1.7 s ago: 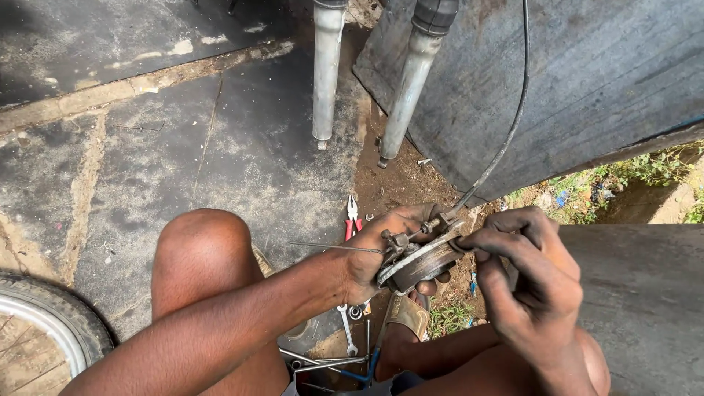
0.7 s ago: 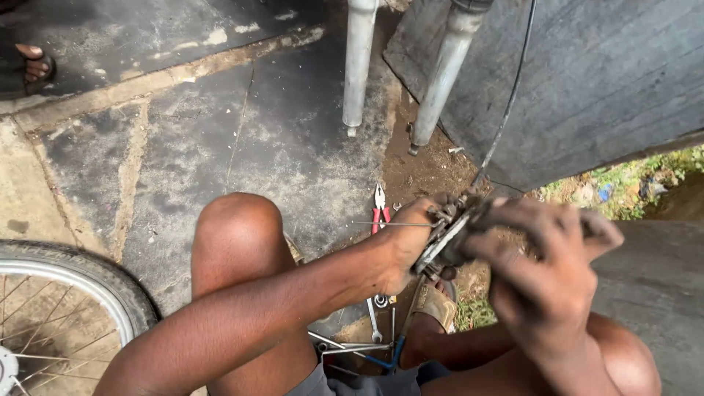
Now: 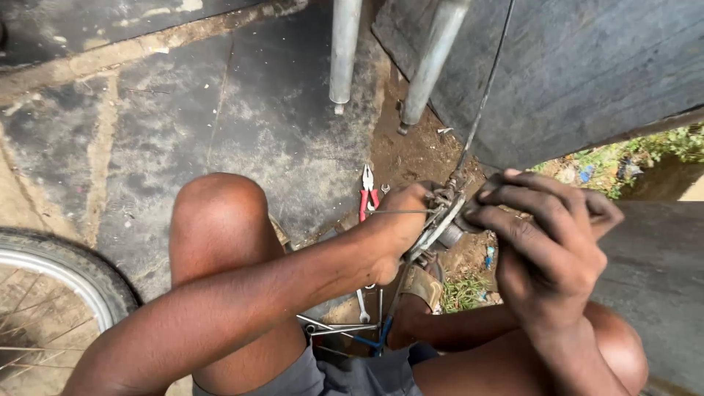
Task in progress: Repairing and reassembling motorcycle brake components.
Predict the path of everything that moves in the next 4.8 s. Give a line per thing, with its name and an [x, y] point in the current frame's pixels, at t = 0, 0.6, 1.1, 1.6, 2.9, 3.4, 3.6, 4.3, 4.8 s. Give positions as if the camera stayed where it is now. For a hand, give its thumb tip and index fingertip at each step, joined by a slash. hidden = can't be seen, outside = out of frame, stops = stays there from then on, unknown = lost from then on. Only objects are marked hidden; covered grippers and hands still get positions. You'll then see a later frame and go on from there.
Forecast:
round metal brake shoe assembly with cable: [441, 225] [446, 231] [446, 234] [443, 233] [435, 245] [443, 236] [441, 241] [443, 239] [438, 236]
small dark piece of sandpaper: [475, 210] [471, 205] [472, 209] [465, 228] [428, 269] [477, 229] [480, 212] [479, 227] [466, 220]
left hand: [447, 203]/[461, 214] [442, 211]/[459, 225] [450, 221]/[458, 233] [436, 214]/[452, 224] [444, 230]/[455, 236] [442, 217]/[458, 228] [439, 212]/[455, 227] [439, 205]/[453, 223] [433, 206]/[442, 206]
right hand: [483, 240]/[463, 234] [484, 227]/[465, 218] [475, 232]/[466, 223] [472, 239]/[455, 233] [446, 275]/[433, 271] [490, 246]/[483, 226] [509, 229]/[492, 206] [500, 238]/[484, 221] [482, 232]/[466, 217]

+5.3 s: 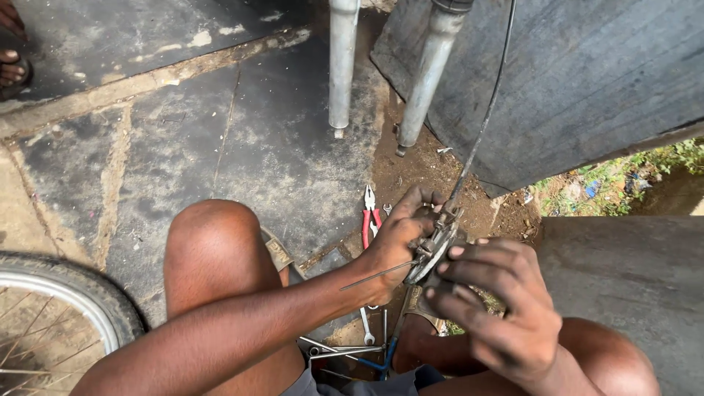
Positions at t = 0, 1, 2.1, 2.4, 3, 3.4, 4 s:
round metal brake shoe assembly with cable: [436, 251] [413, 270] [405, 313] [408, 309] [420, 306] [419, 309] [415, 311]
small dark piece of sandpaper: [438, 282] hidden [419, 324] [424, 318] [447, 287] [453, 312] [451, 306]
left hand: [436, 227]/[442, 208] [428, 223]/[439, 252] [399, 265]/[414, 279] [407, 276]/[417, 283] [420, 266]/[425, 284] [418, 264]/[422, 277] [417, 271]/[423, 289]
right hand: [455, 281]/[446, 275] [446, 277]/[440, 255] [409, 339]/[415, 327] [414, 326]/[418, 318] [438, 331]/[448, 310] [435, 314]/[442, 329] [434, 312]/[439, 334]

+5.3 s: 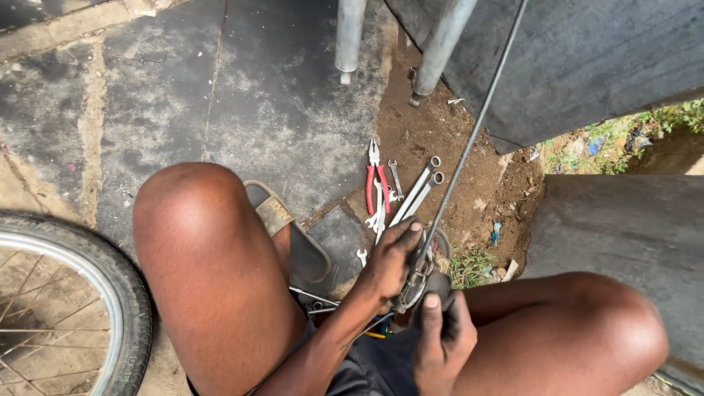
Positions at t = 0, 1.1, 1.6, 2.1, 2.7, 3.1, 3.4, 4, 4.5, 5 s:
round metal brake shoe assembly with cable: [416, 279] [414, 263] [414, 259] [419, 270] [412, 268] [412, 271] [416, 272] [418, 265] stops
small dark piece of sandpaper: [436, 289] [434, 247] [427, 276] [432, 276] [436, 263] [436, 274] [440, 274] [447, 250] [445, 258] [444, 280]
left hand: [418, 226]/[429, 246] [419, 242]/[426, 245] [419, 244]/[423, 243] [410, 235]/[414, 238] [407, 223]/[416, 231] [408, 217]/[414, 232] [412, 219]/[417, 234] [420, 224]/[417, 226] [411, 219]/[415, 230] [420, 221]/[431, 234]
right hand: [434, 300]/[431, 312] [431, 255]/[435, 276] [427, 277]/[432, 301] [433, 274]/[439, 298] [436, 268]/[436, 295] [432, 277]/[437, 306] [437, 275]/[442, 304] [447, 257]/[453, 287] [445, 264]/[453, 282] [455, 281]/[458, 272]

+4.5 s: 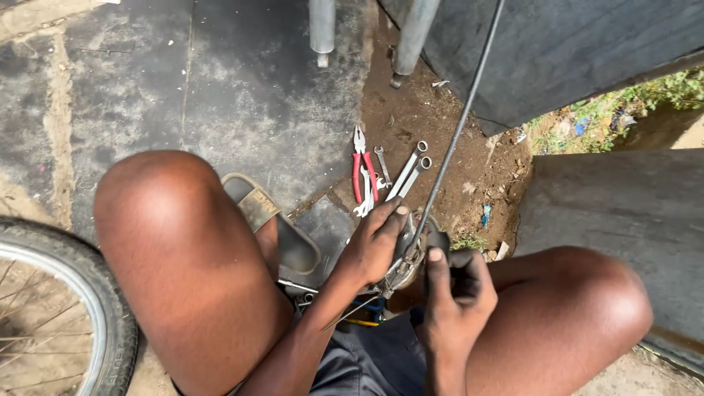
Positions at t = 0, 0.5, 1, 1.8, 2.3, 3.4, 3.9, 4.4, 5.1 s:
round metal brake shoe assembly with cable: [408, 253] [408, 255] [409, 256] [411, 249] [412, 254] [401, 268] [411, 261] [420, 255] [422, 254]
small dark piece of sandpaper: [438, 246] [437, 269] [438, 275] [449, 257] [446, 261] [435, 260] [415, 281] [447, 242] [453, 243]
left hand: [404, 208]/[408, 220] [413, 211]/[425, 223] [412, 208]/[427, 221] [408, 206]/[412, 222] [406, 210]/[410, 220] [417, 225]/[431, 231] [412, 225]/[430, 225] [411, 218]/[420, 223] [401, 212]/[412, 227]
right hand: [438, 253]/[445, 271] [448, 269]/[450, 261] [429, 273]/[447, 246] [436, 250]/[439, 246] [439, 248]/[438, 251] [434, 262]/[441, 265] [424, 277]/[428, 292] [440, 263]/[448, 254] [447, 259]/[435, 253]

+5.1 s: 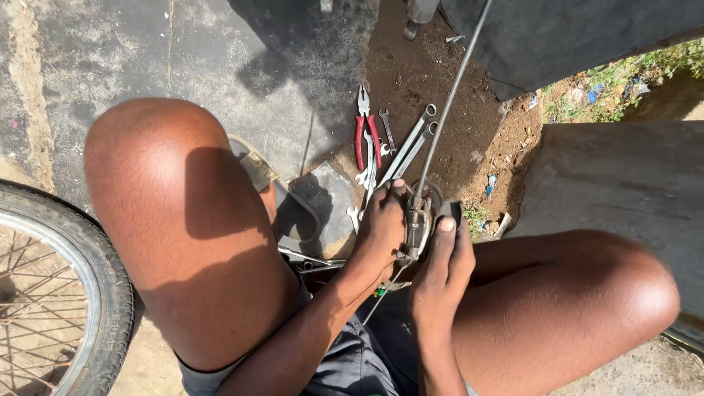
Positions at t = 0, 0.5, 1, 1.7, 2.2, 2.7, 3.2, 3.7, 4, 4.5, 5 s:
round metal brake shoe assembly with cable: [418, 225] [401, 216] [410, 212] [404, 219] [403, 211] [404, 205] [401, 210] [395, 214] [394, 206] [396, 203] [391, 206]
small dark piece of sandpaper: [451, 215] [451, 230] [425, 236] [443, 231] [418, 232] [416, 225] [440, 229] [419, 243] [407, 247] [422, 237] [420, 240]
left hand: [396, 181]/[407, 197] [394, 181]/[417, 188] [399, 189]/[411, 198] [400, 187]/[414, 192] [388, 183]/[408, 191] [397, 196]/[408, 207] [403, 167]/[429, 181] [391, 172]/[411, 180] [384, 173]/[403, 174] [374, 172]/[394, 176] [365, 175]/[382, 178]
right hand: [444, 232]/[431, 225] [460, 231]/[426, 231] [421, 238]/[416, 233] [456, 229]/[425, 236] [422, 234]/[415, 234] [413, 223]/[414, 221] [458, 219]/[433, 222] [414, 240]/[424, 224] [398, 246]/[410, 248] [410, 234]/[415, 240] [407, 237]/[411, 240]

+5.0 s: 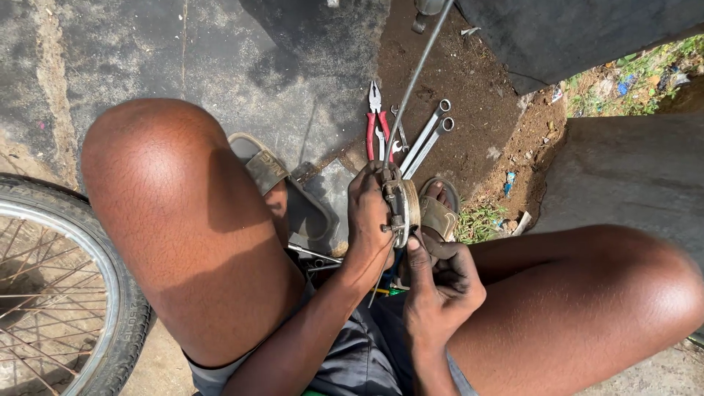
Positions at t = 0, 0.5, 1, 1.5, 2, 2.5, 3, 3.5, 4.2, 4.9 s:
round metal brake shoe assembly with cable: [401, 207] [407, 205] [401, 209] [401, 211] [404, 212] [404, 211] [412, 215] [413, 221] [408, 220] [413, 210]
small dark piece of sandpaper: [430, 244] [431, 232] [431, 220] [424, 241] [442, 249] [419, 247] [436, 226] [443, 221] [435, 237] [419, 235]
left hand: [375, 174]/[393, 178] [381, 172]/[397, 180] [378, 173]/[392, 178] [383, 174]/[400, 184] [387, 171]/[401, 181] [386, 176]/[404, 183] [417, 194]/[416, 186] [391, 184]/[409, 184] [389, 182]/[405, 189] [389, 179]/[406, 177]
right hand: [416, 240]/[420, 244] [425, 231]/[432, 243] [422, 224]/[432, 238] [413, 243]/[421, 250] [442, 252]/[441, 272] [414, 245]/[422, 260] [429, 223]/[444, 248] [438, 220]/[442, 233] [434, 253]/[447, 260] [429, 248]/[439, 247]

